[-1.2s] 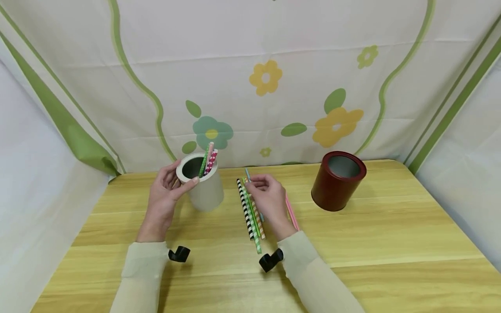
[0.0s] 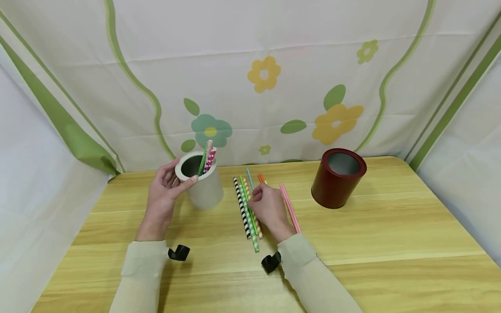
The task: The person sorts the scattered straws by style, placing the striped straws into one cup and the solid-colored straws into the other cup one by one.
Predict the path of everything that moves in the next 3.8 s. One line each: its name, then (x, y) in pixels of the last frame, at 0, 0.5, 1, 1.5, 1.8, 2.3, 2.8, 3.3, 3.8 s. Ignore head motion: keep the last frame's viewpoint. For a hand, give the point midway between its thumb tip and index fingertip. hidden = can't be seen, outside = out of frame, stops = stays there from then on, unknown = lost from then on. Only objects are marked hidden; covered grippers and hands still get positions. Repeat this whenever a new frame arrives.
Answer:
orange and white striped straw: (253, 210) (254, 209) (254, 207) (256, 197) (259, 190) (262, 178) (263, 175) (265, 163) (243, 145)
right hand: (250, 200) (250, 201) (251, 199) (254, 189) (255, 183) (261, 172) (263, 171) (263, 164) (243, 149)

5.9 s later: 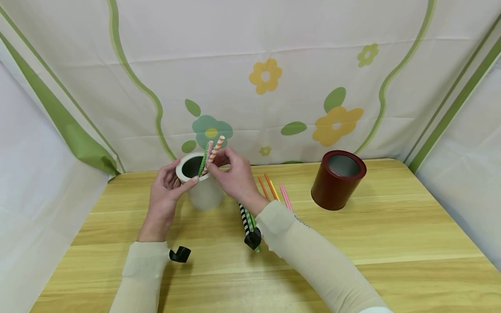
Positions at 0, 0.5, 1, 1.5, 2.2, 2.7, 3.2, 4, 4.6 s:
orange and white striped straw: (214, 153) (212, 161) stops
black and white striped straw: (243, 212) (243, 212) (243, 212) (243, 212) (243, 212) (242, 209) (242, 208) (242, 209) (231, 213)
right hand: (208, 162) (208, 163) (215, 165) (233, 179) (240, 199) (241, 202) (242, 203) (241, 203) (242, 196)

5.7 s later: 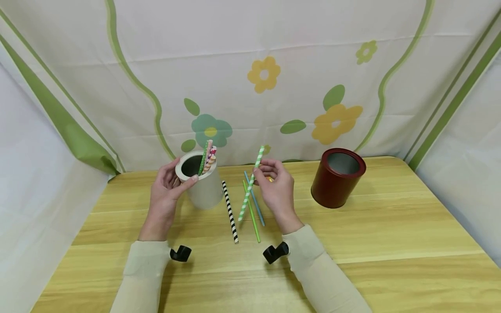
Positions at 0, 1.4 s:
green and white striped straw: (251, 183) (244, 143)
right hand: (256, 166) (253, 136)

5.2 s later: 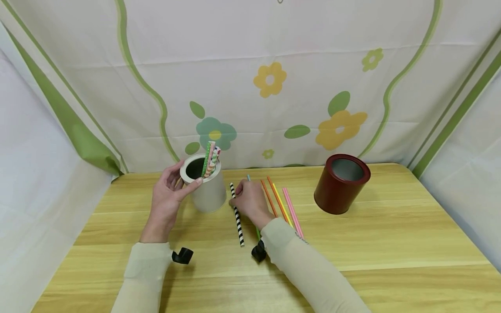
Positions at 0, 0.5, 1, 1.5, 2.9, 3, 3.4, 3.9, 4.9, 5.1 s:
black and white striped straw: (237, 214) (240, 214) (241, 210) (243, 200) (246, 147) (244, 147) (236, 149) (226, 156) (216, 161) (213, 162)
right hand: (232, 200) (234, 200) (235, 194) (240, 182) (257, 137) (256, 137) (245, 141) (229, 153) (214, 164) (214, 165)

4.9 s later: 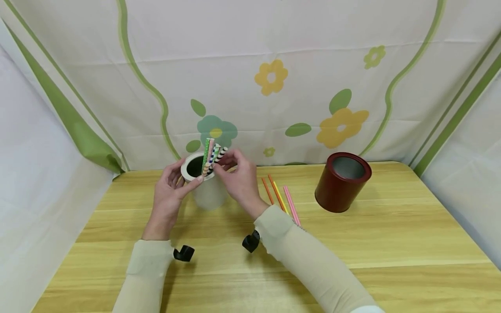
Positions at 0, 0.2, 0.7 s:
right hand: (215, 162) (214, 163) (237, 158)

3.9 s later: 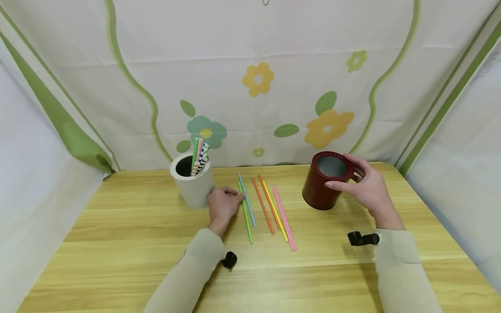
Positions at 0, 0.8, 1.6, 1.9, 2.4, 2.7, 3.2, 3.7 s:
solid green straw: (245, 212) (241, 213) (242, 213) (245, 211) (255, 204) (258, 199) (263, 177) (270, 162)
left hand: (241, 196) (241, 198) (242, 197) (242, 191) (250, 184) (253, 182) (256, 164) (258, 148)

